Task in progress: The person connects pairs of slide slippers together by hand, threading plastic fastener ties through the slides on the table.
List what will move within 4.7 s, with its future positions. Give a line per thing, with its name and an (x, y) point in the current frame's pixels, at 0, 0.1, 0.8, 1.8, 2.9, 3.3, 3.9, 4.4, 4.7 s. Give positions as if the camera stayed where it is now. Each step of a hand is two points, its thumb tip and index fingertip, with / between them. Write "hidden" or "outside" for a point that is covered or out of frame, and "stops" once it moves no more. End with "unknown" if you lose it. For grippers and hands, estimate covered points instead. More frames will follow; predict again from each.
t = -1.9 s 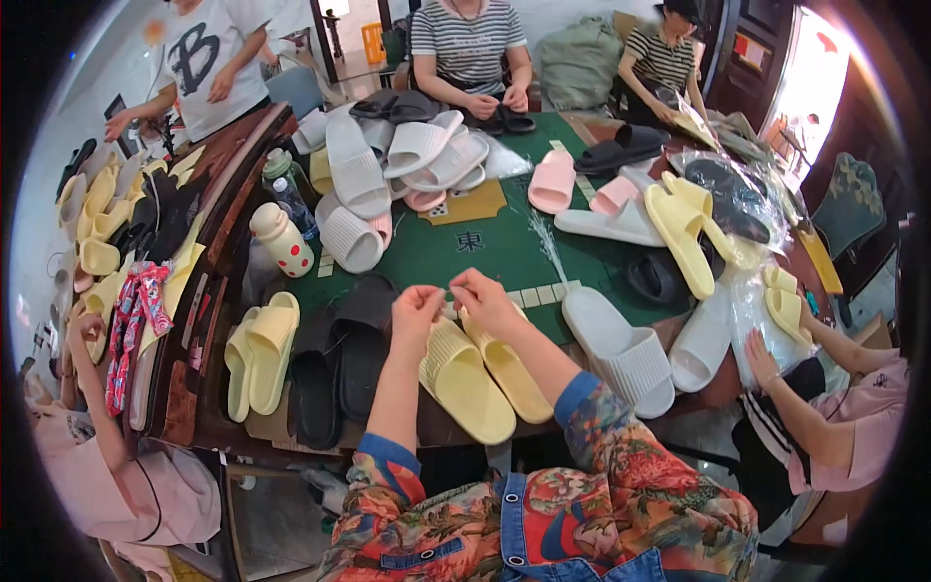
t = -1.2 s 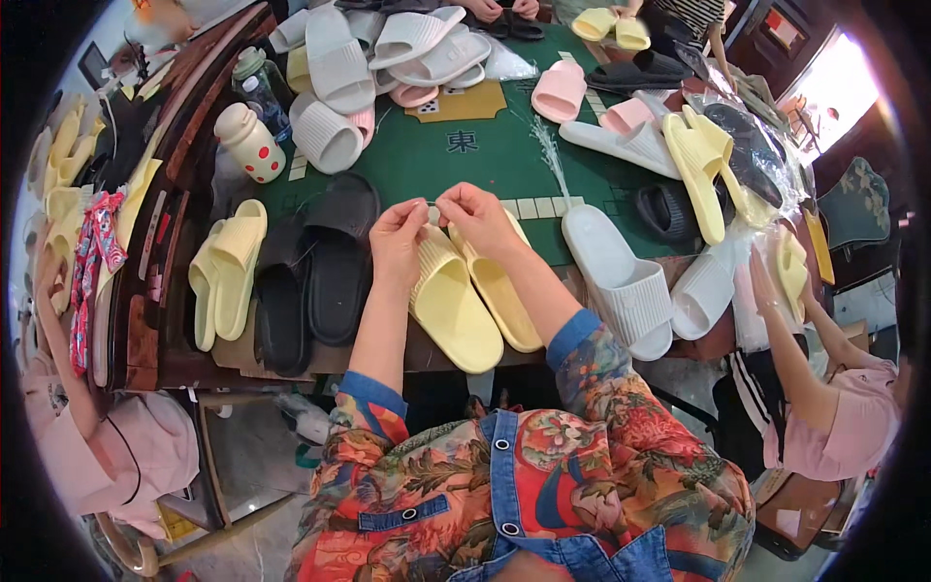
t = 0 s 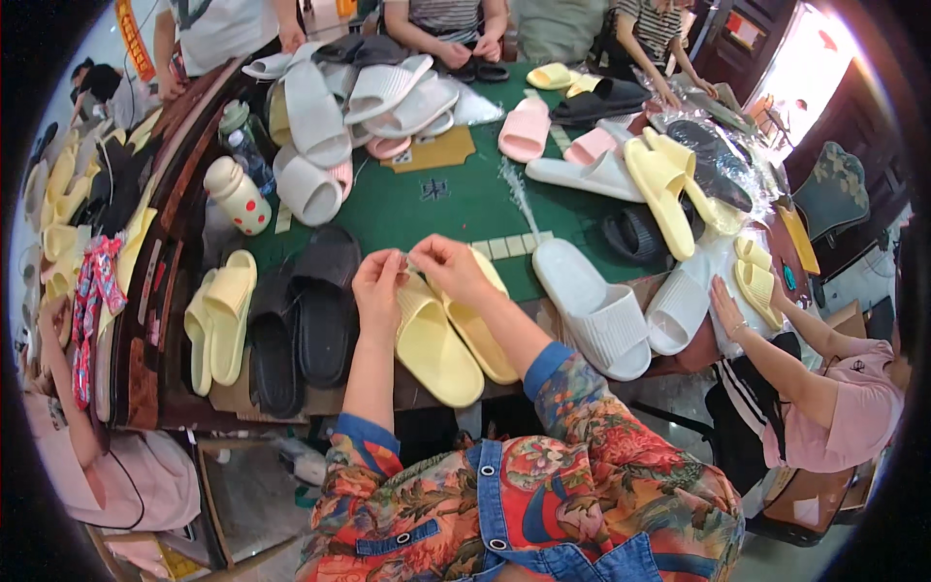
yellow slide slipper: (433, 343) (433, 343) (433, 343) (407, 334) (187, 276) (203, 302) (203, 321) stops
yellow slide slipper: (483, 335) (483, 335) (483, 335) (492, 290) (246, 301) (241, 324) stops
light gray slide slipper: (679, 306) (679, 306) (679, 306) (679, 306) (679, 306) (679, 306) (679, 306) (689, 317) (663, 327)
single clear plastic fastener tie: hidden hidden hidden hidden (504, 345) (543, 349) hidden hidden hidden
left hand: (395, 255)/(398, 253) (400, 260)/(400, 258) (379, 260)/(383, 259) (449, 329)/(433, 320) (214, 307)/(201, 293) (212, 336)/(195, 331) (457, 377)/(457, 359) (498, 386)/(500, 372) (516, 398)/(521, 385)
right hand: (414, 258)/(413, 256) (412, 261)/(410, 258) (422, 257)/(423, 254) (470, 323)/(475, 294) (520, 346)/(514, 338) (561, 349)/(560, 338) (602, 302)/(615, 284) (683, 282)/(688, 258) (636, 304)/(626, 270)

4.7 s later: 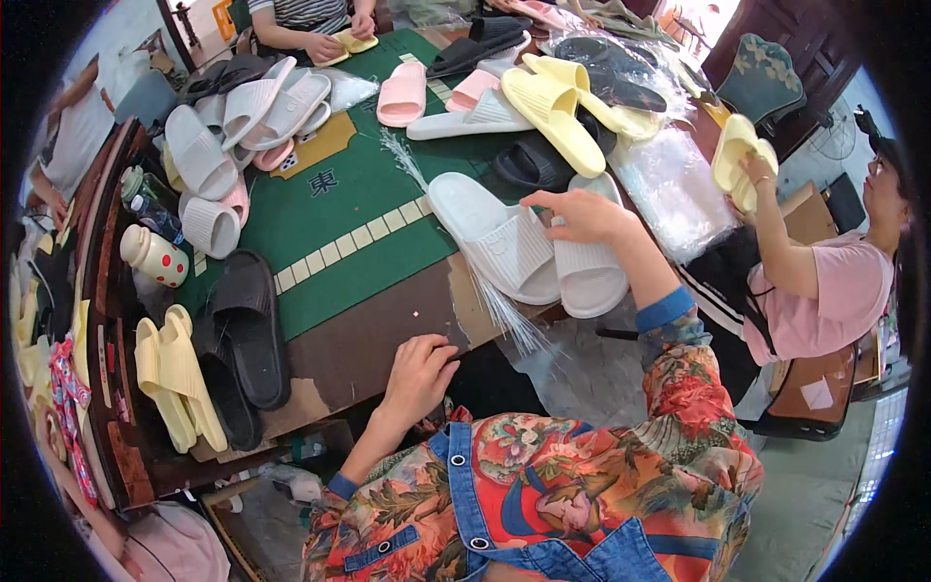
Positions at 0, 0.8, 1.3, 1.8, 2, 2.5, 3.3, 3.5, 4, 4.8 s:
light gray slide slipper: (495, 237) (520, 248) (241, 332) (310, 333) (317, 334) (330, 340) (318, 352) stops
light gray slide slipper: (589, 250) (448, 159) (330, 272) (392, 302) (386, 310) (396, 306) (382, 315) stops
single clear plastic fastener tie: hidden hidden hidden hidden hidden (341, 238) (329, 237) (315, 221) (342, 232) (333, 240)
left hand: (452, 365)/(451, 351) (443, 380)/(422, 341) (279, 351)/(268, 324) (293, 301)/(264, 287) (313, 264)/(294, 253) (331, 255)/(323, 243) (312, 251)/(312, 250) (317, 228)/(317, 222) (331, 248)/(338, 246) (337, 252)/(337, 253)
right hand: (551, 234)/(530, 203) (512, 159)/(503, 167) (354, 272)/(323, 276) (406, 270)/(397, 266) (362, 244)/(368, 216) (344, 242)/(355, 237) (346, 214)/(349, 212) (319, 239)/(314, 210) (346, 228)/(352, 230) (343, 236)/(348, 239)

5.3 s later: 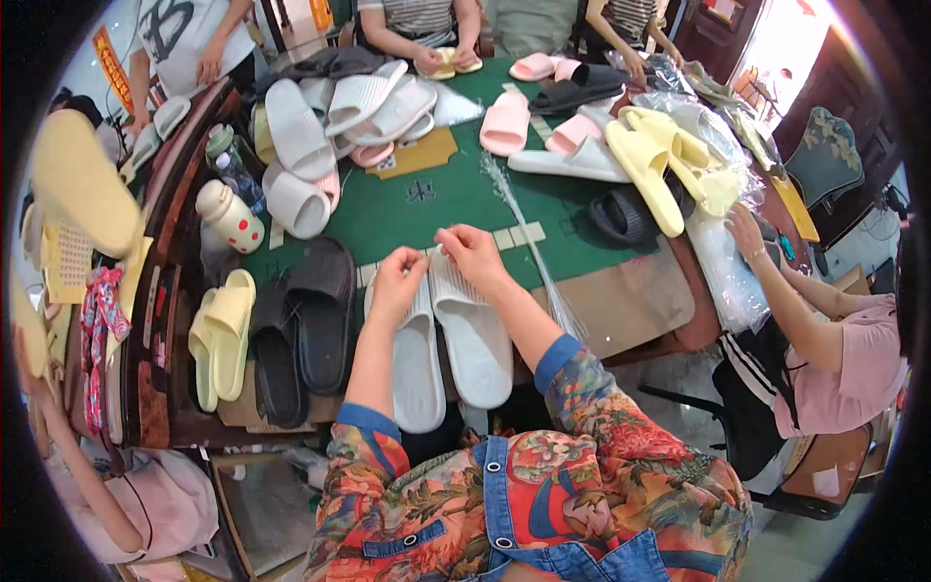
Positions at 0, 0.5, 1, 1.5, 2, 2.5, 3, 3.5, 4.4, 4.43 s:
light gray slide slipper: (415, 352) (409, 343) (398, 331) (400, 327) (273, 327) (198, 341) (204, 330) (210, 353) stops
light gray slide slipper: (473, 329) (477, 324) (466, 335) (470, 332) (375, 327) (242, 346) stops
yellow slide slipper: (644, 175) (644, 175) (644, 175) (644, 175) (644, 175) (644, 175) (644, 175) (645, 160) (447, 324) (443, 330)
yellow slide slipper: (669, 150) (669, 150) (669, 150) (669, 150) (669, 150) (669, 150) (669, 150) (669, 150) (492, 274) (489, 281)
bundle of clear plastic fastener ties: (529, 244) (529, 244) (529, 244) (529, 244) (529, 244) (529, 244) (544, 258) (612, 247) stops
left hand: (428, 262)/(424, 264) (416, 330)/(403, 320) (437, 315)/(409, 296) (441, 309)/(414, 293) (324, 333)/(305, 317) (223, 339)/(213, 334) (218, 364)/(193, 359) (445, 366)/(439, 347) (451, 373)/(396, 332) (446, 369)/(395, 332)
right hand: (437, 239)/(439, 243) (475, 255)/(481, 241) (443, 257)/(454, 241) (460, 262)/(462, 256) (526, 243)/(510, 245) (475, 319)/(472, 318) (548, 286)/(552, 266) (644, 185)/(655, 177) (485, 285)/(490, 274) (478, 295)/(485, 283)

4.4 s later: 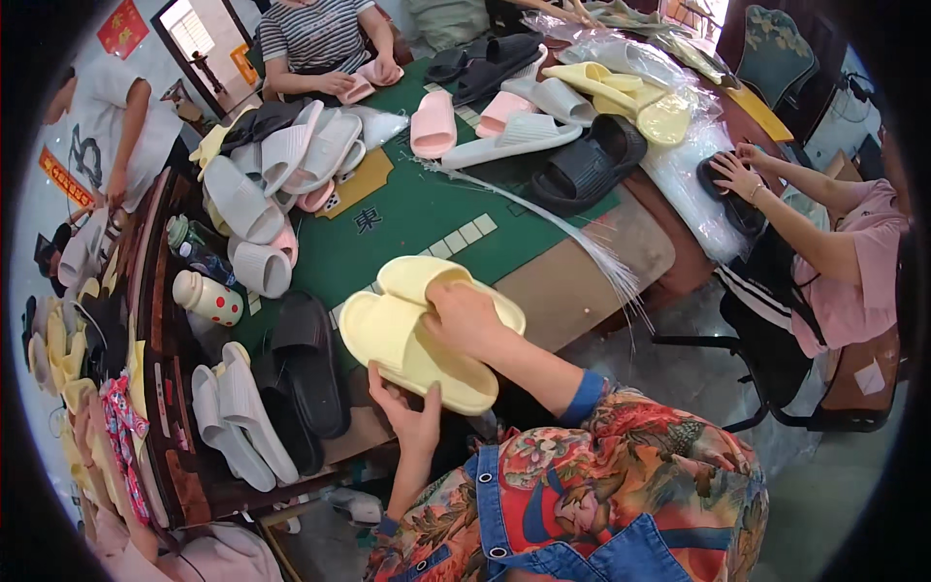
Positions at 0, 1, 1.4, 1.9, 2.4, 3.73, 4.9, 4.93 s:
yellow slide slipper: (415, 351) (406, 362) (405, 364) (403, 368) (403, 368) (402, 358) (419, 367) (418, 368)
yellow slide slipper: (445, 291) (444, 318) stops
bundle of clear plastic fastener ties: (557, 221) (548, 214) (535, 235) stops
single clear plastic fastener tie: hidden hidden (424, 249) (509, 300) (506, 347) (368, 310) (391, 318) (391, 321)
left hand: (427, 388)/(369, 366) (421, 381)/(407, 359) (405, 385)/(392, 365) (359, 407)/(359, 407) (409, 436)/(409, 435) (370, 309)/(360, 319) (389, 301)/(388, 307) (388, 300)/(387, 306)
right hand: (437, 309)/(439, 296) (489, 190)/(488, 183) (445, 250)/(440, 245) (542, 287)/(544, 285) (608, 210)/(598, 219) (376, 339)/(375, 329) (399, 367)/(393, 366) (404, 372)/(398, 370)

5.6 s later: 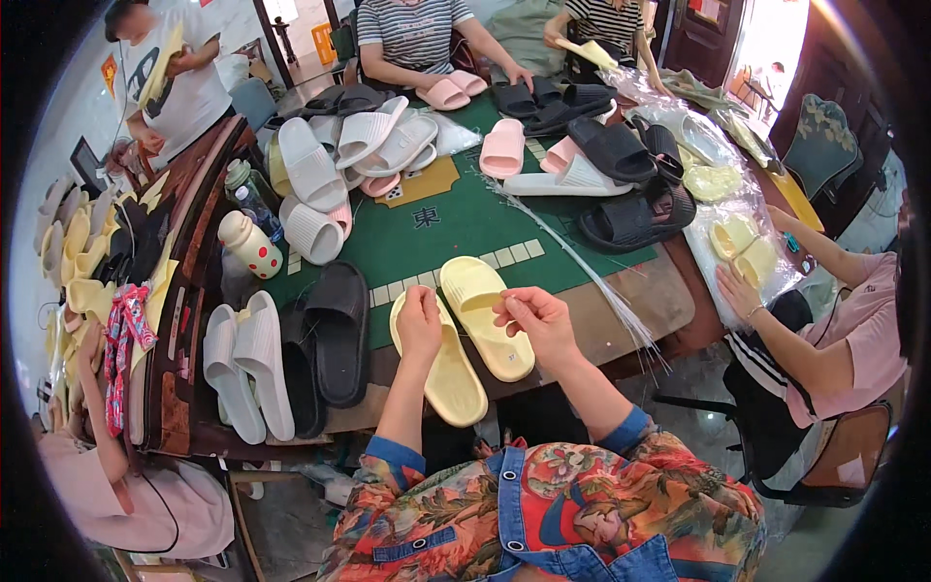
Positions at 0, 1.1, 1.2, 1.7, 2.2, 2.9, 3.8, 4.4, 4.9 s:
single clear plastic fastener tie: (471, 297) (466, 260) (468, 262) (468, 265) (436, 256) (432, 280) (443, 276) (444, 274) hidden
left hand: (431, 291)/(428, 296) (462, 263)/(456, 264) (466, 264)/(462, 267) (462, 265)/(458, 267) (419, 233)/(416, 234) (424, 274)/(424, 274) (436, 279)/(438, 276) (433, 279)/(433, 276) (487, 305)/(470, 276)
right hand: (511, 305)/(502, 297) (474, 298)/(475, 283) (473, 297)/(472, 281) (473, 295)/(469, 281) (484, 303)/(482, 289) (437, 285)/(438, 289) (451, 276)/(449, 272) (452, 269)/(454, 270) (581, 206)/(580, 208)

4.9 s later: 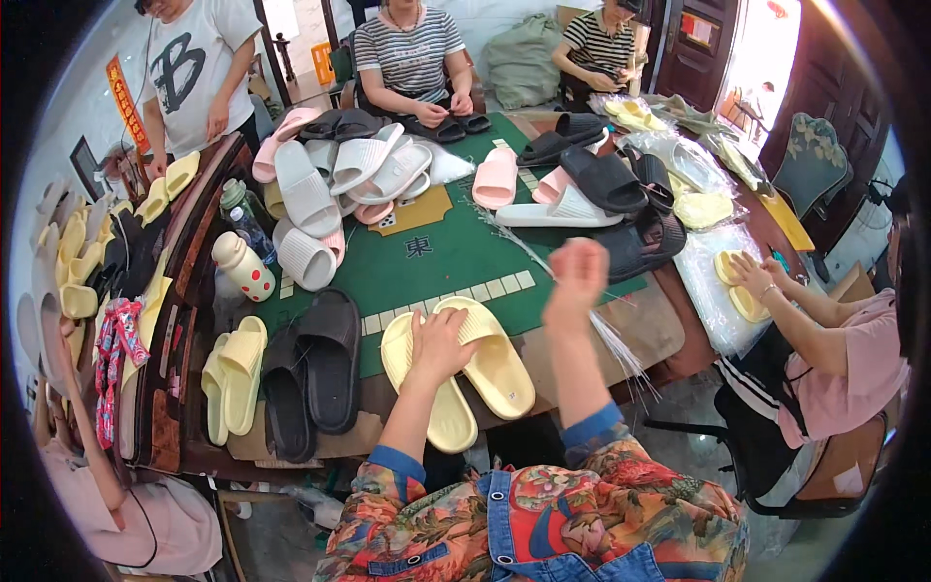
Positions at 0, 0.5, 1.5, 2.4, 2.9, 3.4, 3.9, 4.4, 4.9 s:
yellow slide slipper: (426, 383) (422, 378) (212, 359) (224, 392) stops
yellow slide slipper: (489, 358) (489, 358) (258, 374) (257, 386) stops
black slide slipper: (602, 179) (602, 179) (602, 179) (602, 179) (602, 179) (603, 183) (575, 193) (498, 401) (439, 391)
black slide slipper: (653, 179) (653, 179) (653, 179) (653, 179) (646, 191) (640, 201) (621, 227) (492, 309) (479, 334)
single clear plastic fastener tie: hidden (564, 318) (508, 360) (496, 364) (454, 345) (462, 341) (462, 333) (368, 374) hidden
left hand: (480, 338)/(463, 310) (475, 383)/(454, 363) (226, 375)/(221, 374) (490, 380)/(502, 387) (459, 349)/(462, 354) (468, 351)/(470, 355) (465, 344)/(469, 349) (385, 391)/(400, 392) (403, 379)/(381, 372)
right hand: (574, 243)/(574, 245) (582, 303)/(585, 309) (514, 344)/(514, 345) (493, 347)/(494, 342) (607, 146)/(621, 135) (610, 167)/(619, 163) (580, 188)/(606, 186) (534, 320)/(517, 331) (474, 357)/(475, 349)

